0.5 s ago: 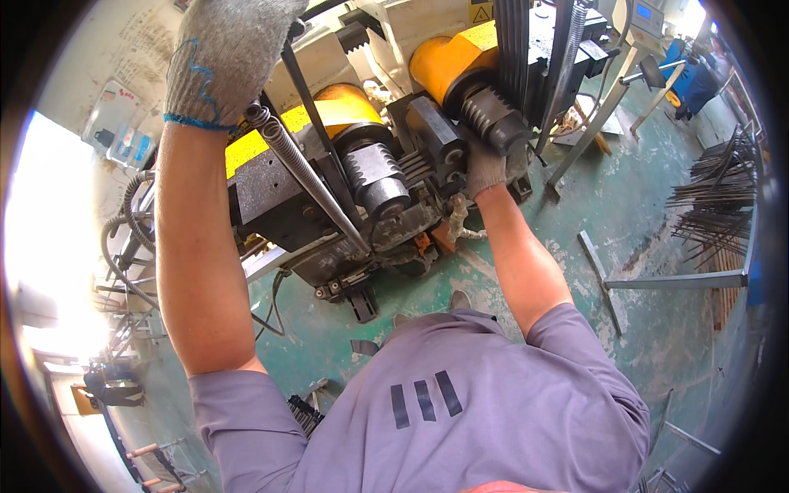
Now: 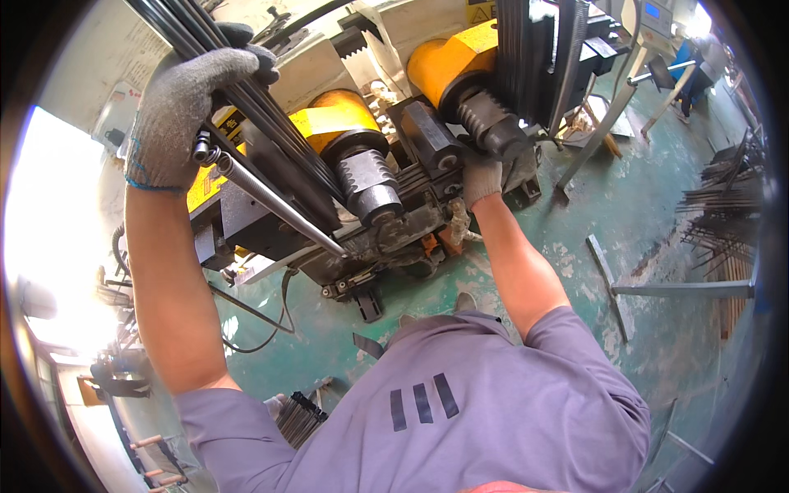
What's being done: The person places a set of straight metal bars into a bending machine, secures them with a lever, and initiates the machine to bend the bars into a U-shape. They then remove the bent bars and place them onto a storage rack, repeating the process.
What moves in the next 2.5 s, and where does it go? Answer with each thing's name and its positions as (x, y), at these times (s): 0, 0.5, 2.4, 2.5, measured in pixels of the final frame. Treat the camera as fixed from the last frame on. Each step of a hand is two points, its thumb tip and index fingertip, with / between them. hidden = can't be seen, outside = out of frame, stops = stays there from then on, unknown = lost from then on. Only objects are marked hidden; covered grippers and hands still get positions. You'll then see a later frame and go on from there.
bundle of U-shaped dark metal bars: (419, 181) (422, 186) (726, 277) (729, 271)
left hand: (244, 55)/(251, 41) (227, 74)/(232, 47) (630, 314)/(631, 310) (637, 314)/(638, 310)

